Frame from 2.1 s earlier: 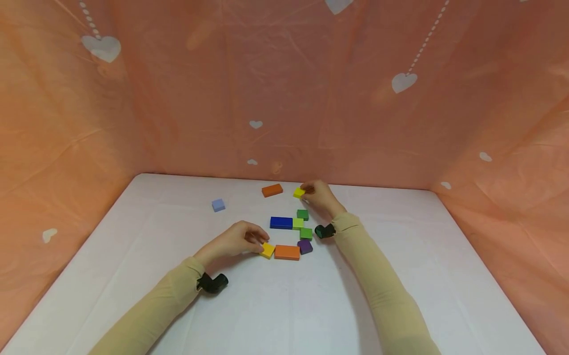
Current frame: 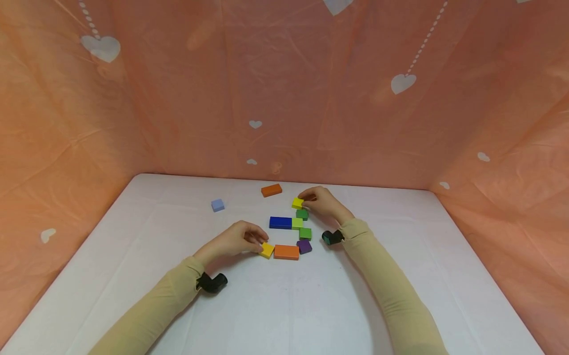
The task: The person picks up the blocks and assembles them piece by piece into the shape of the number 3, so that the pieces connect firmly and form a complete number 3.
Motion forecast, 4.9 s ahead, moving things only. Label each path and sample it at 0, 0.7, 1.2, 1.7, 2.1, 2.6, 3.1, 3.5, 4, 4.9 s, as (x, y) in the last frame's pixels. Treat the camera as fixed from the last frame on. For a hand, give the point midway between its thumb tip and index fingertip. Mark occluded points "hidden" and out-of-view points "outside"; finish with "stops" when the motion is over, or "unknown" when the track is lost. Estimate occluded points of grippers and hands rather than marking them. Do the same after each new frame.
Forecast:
right hand: (296, 201) (295, 201) (295, 202) (295, 202) (296, 202) (296, 202) (296, 202) (295, 202) (294, 200) (277, 189)

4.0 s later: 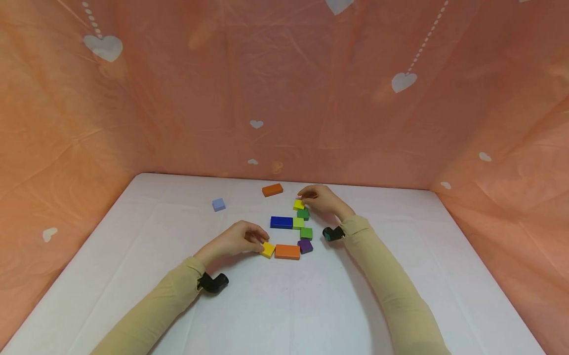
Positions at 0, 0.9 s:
right hand: (296, 199) (278, 189)

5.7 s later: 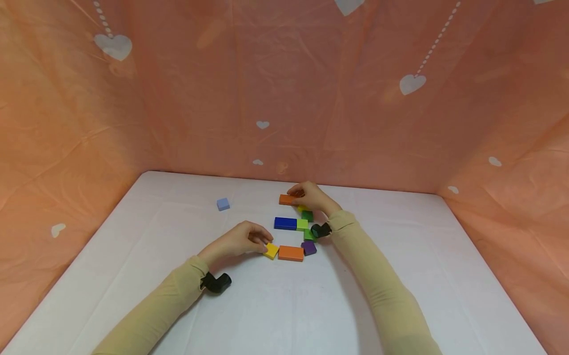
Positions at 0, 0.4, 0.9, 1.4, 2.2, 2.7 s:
left hand: (266, 246) (267, 246) (268, 246) (268, 247) (256, 232) (234, 208)

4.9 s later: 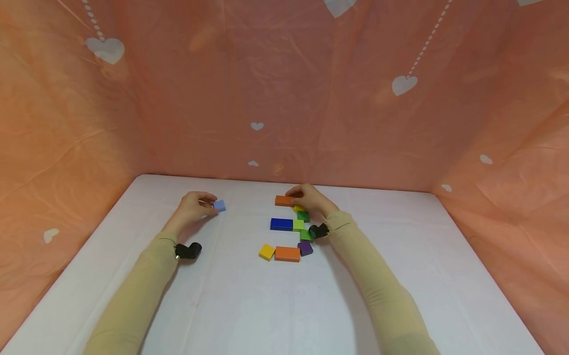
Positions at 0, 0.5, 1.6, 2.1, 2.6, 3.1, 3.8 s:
light blue square block: (220, 206) (223, 206) (254, 204) (262, 202) (266, 201) stops
left hand: (213, 206) (217, 207) (249, 205) (257, 202) (262, 201) stops

